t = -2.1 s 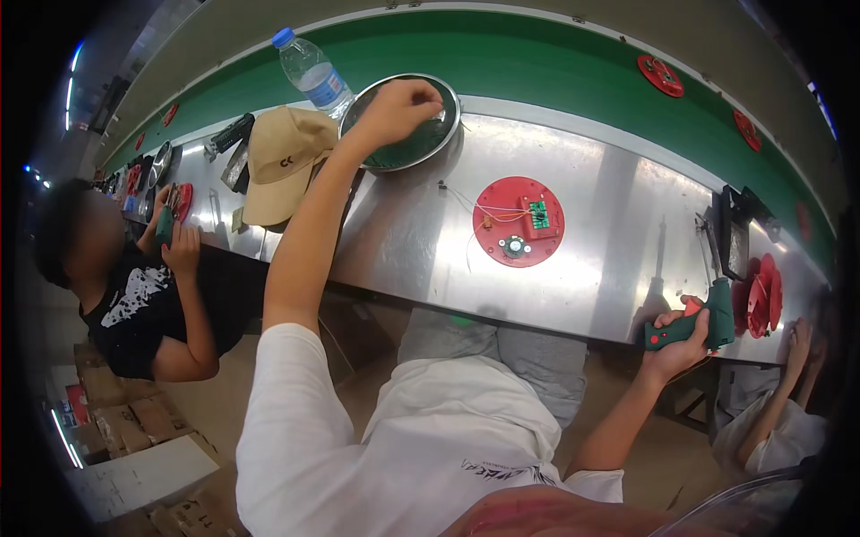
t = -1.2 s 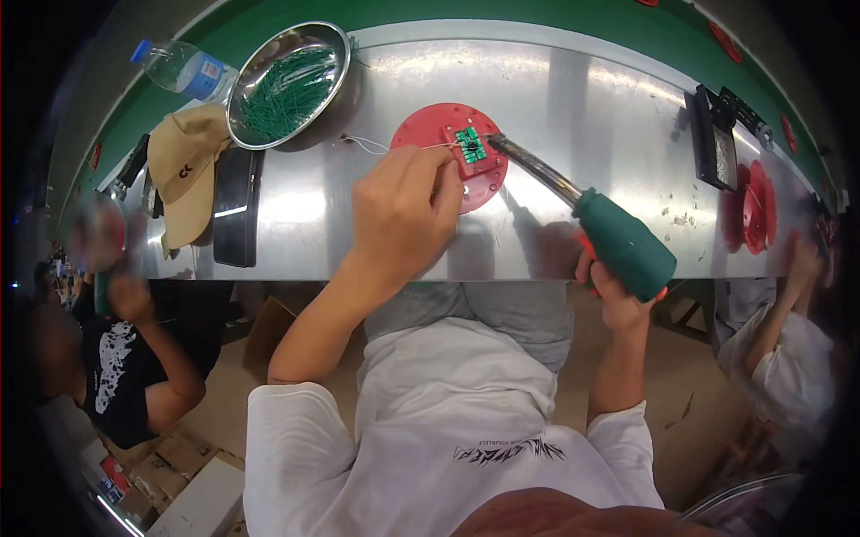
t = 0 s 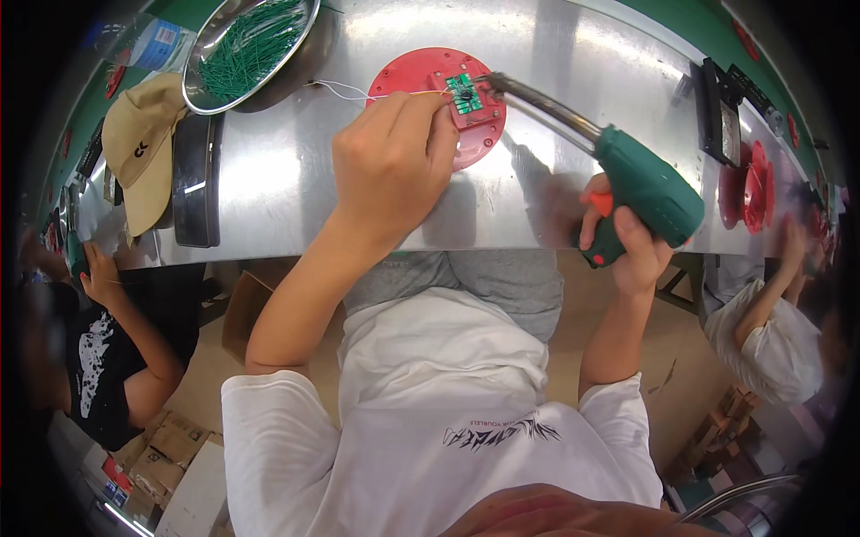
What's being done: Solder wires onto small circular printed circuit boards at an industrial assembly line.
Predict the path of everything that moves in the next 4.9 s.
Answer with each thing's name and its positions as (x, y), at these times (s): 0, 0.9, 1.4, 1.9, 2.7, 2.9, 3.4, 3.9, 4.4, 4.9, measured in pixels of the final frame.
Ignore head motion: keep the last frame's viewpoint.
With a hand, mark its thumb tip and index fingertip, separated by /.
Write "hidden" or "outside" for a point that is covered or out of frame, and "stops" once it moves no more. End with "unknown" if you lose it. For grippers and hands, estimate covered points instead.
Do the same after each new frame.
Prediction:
green soldering gun: (642, 185) (627, 200) (644, 188) (678, 187) (720, 221) (720, 229) (753, 185) (640, 9) (631, 29) (641, 39)
red disc with circuit board: (438, 109) (438, 109) (438, 109) (438, 109) (452, 122) (503, 122) hidden hidden hidden hidden
left hand: (443, 114)/(442, 107) (446, 122)/(450, 107) (446, 122)/(450, 107) (446, 116)/(449, 106) (470, 119)/(458, 63) (510, 108)/(516, 67) (517, 38)/(511, 32) (541, 78)/(544, 45) (569, 91)/(555, 53) (573, 79)/(583, 48)
right hand: (622, 211)/(611, 163) (605, 226)/(593, 185) (620, 214)/(613, 167) (664, 202)/(652, 155) (708, 216)/(677, 179) (717, 223)/(692, 190) (752, 176)/(727, 141) (632, 4)/outside (649, 16)/(614, 2) (653, 29)/(629, 16)

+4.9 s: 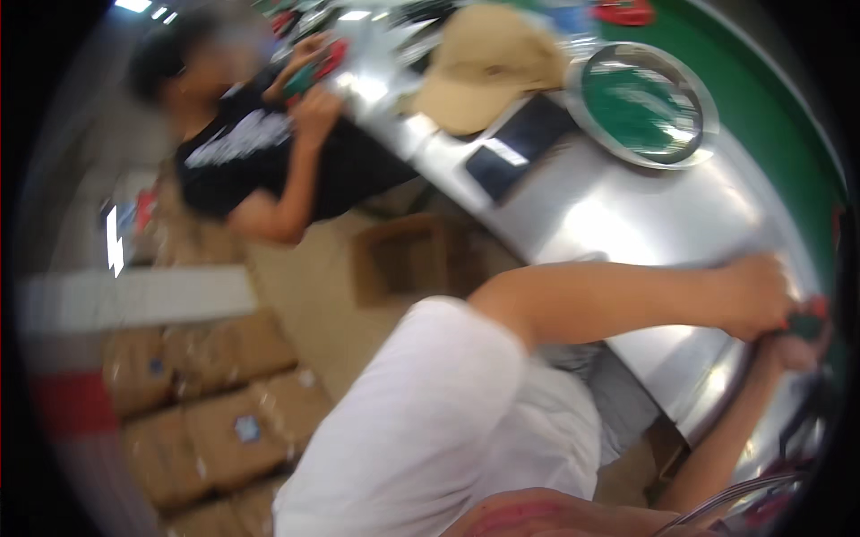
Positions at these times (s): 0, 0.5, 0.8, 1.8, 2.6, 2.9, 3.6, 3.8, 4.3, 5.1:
green soldering gun: (810, 326) (827, 326) (819, 313) (827, 330) (827, 329) (827, 327) (828, 315) (828, 317) (831, 327) (832, 328)
red disc with circuit board: (622, 11) (622, 11) (622, 11) (622, 11) (622, 11) (622, 11) (751, 97) (756, 113) (728, 261) (709, 260)
left hand: (759, 325)/(780, 309) (753, 322)/(765, 305) (759, 318)/(764, 306) (760, 313)/(770, 308) (759, 320)/(774, 314) (755, 321)/(771, 312) (730, 80)/(728, 70) (742, 97)/(733, 89) (736, 252)/(725, 229) (656, 110)/(652, 103)
right hand: (821, 326)/(817, 304) (825, 325)/(816, 296) (825, 316)/(816, 289) (826, 326)/(818, 300) (810, 317)/(817, 302) (811, 319)/(817, 301) (815, 291)/(819, 289) (815, 292)/(820, 290) (819, 297)/(823, 297) (817, 303)/(821, 299)

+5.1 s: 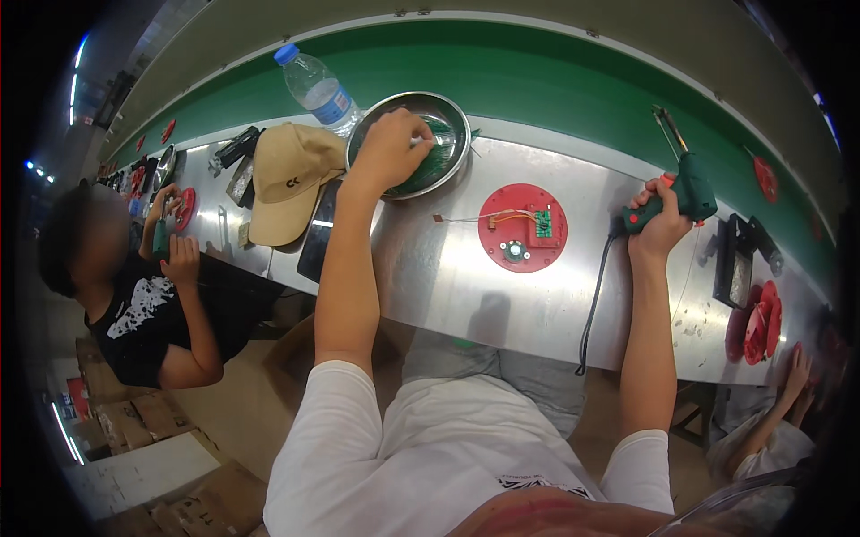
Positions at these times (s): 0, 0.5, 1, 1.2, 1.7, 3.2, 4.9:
short green wire: hidden (433, 126) (418, 114) (414, 106) (412, 93) (421, 97) (388, 86)
left hand: (431, 143)/(427, 139) (427, 130)/(426, 128) (412, 116)/(414, 111) (403, 108)/(410, 100) (400, 99)/(410, 92) (411, 102)/(420, 96) (373, 88)/(379, 83)

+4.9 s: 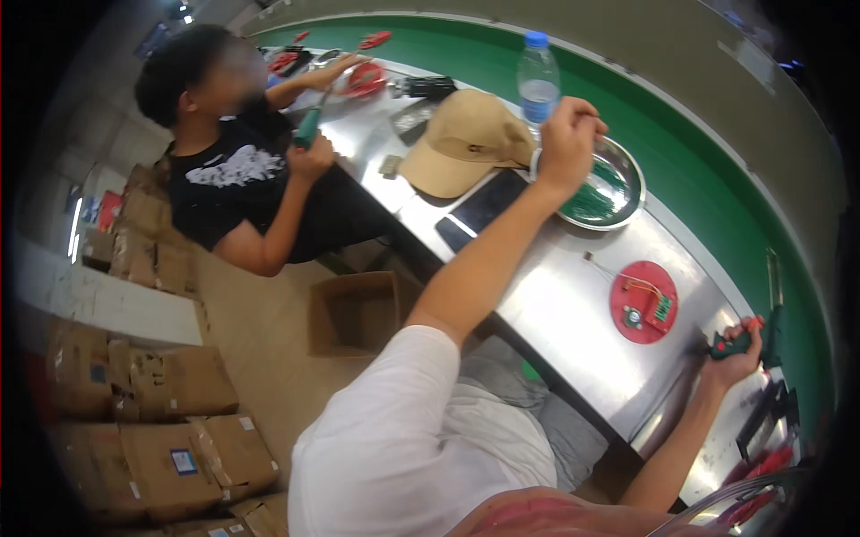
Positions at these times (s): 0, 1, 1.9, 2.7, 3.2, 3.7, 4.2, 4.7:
green soldering gun: (769, 336) (760, 338) (758, 337) (729, 387) (683, 421) (689, 411) (696, 412) (701, 415)
short green wire: (601, 124) (632, 145) (659, 202) (666, 287) (648, 301) stops
left hand: (588, 117)/(594, 116) (624, 147)/(631, 142) (653, 200)/(655, 198) (654, 284)/(657, 277) (638, 305)/(642, 298) stops
right hand: (757, 325)/(757, 316) (758, 325)/(758, 316) (749, 316)/(750, 312) (707, 383)/(712, 362) (660, 422)/(671, 401) (663, 416)/(671, 395) (674, 418)/(685, 391) (678, 419)/(685, 393)

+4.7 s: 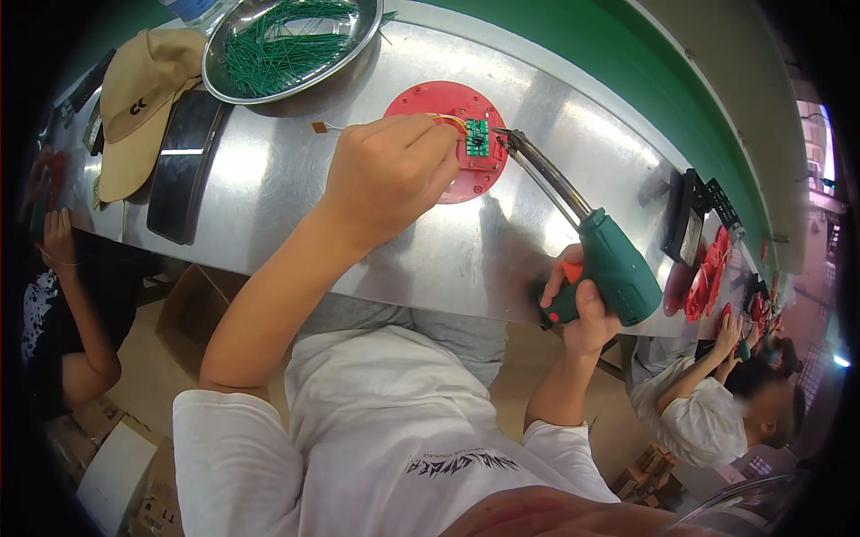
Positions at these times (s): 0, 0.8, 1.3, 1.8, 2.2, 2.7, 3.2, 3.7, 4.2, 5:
green soldering gun: (615, 264) (604, 272) (599, 267) (651, 276) (663, 264) (660, 265) (663, 269) (654, 268) (646, 265) (644, 263)
left hand: (447, 148)/(440, 146) (449, 156)/(455, 142) (450, 152)/(452, 142) (453, 150)/(455, 142) (450, 152)/(453, 143) (449, 153)/(454, 142) (448, 150)/(455, 138) (413, 147)/(430, 121) (90, 158)/(80, 146) (69, 183)/(62, 182)
right hand: (585, 284)/(578, 237) (566, 288)/(566, 251) (562, 287)/(566, 245) (628, 289)/(604, 256) (649, 272)/(622, 247) (646, 270)/(626, 244) (647, 271)/(624, 246) (639, 266)/(619, 245) (628, 266)/(619, 244) (627, 266)/(625, 238)

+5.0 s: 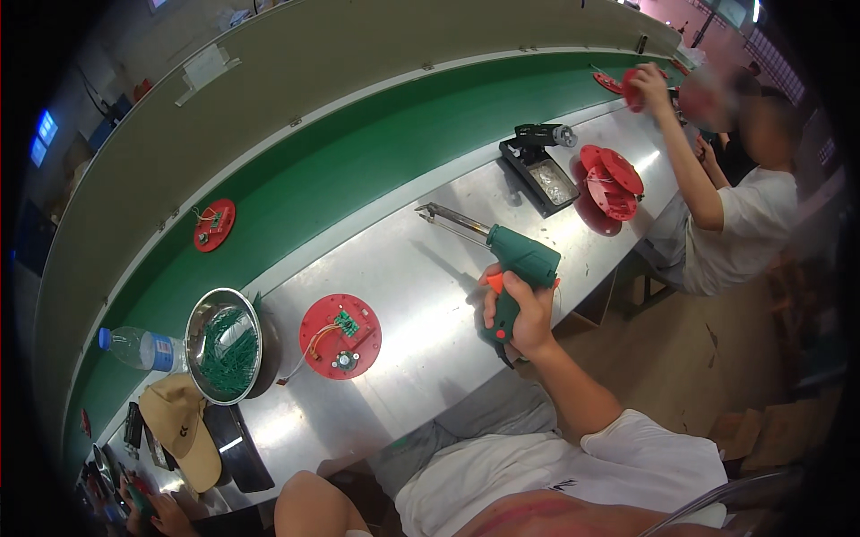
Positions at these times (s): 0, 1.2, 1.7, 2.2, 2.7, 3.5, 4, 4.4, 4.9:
green soldering gun: (521, 255) (528, 256) (537, 258) (553, 262) (555, 259) (557, 256) (560, 257) (562, 250) (560, 246)
red disc with circuit board: (340, 337) (340, 337) (340, 337) (340, 337) (340, 337) (311, 248) (254, 211) stops
red disc with circuit board: (214, 224) (214, 224) (214, 224) (214, 224) (214, 224) (214, 224) (335, 155) (305, 238) (296, 375)
left hand: (160, 492)/(153, 493) (162, 496)/(156, 497) (148, 465)/(140, 463) (183, 328)/(173, 305) (435, 374)/(426, 336) (310, 263)/(301, 242) (339, 165)/(329, 145) (334, 239)/(324, 223) (322, 348)/(314, 340)
right hand: (509, 275)/(494, 259) (515, 273)/(501, 265) (522, 274)/(511, 254) (535, 275)/(512, 270) (550, 266)/(519, 265) (547, 268)/(521, 265) (549, 262)/(520, 262) (552, 258)/(523, 258) (547, 255)/(523, 256)

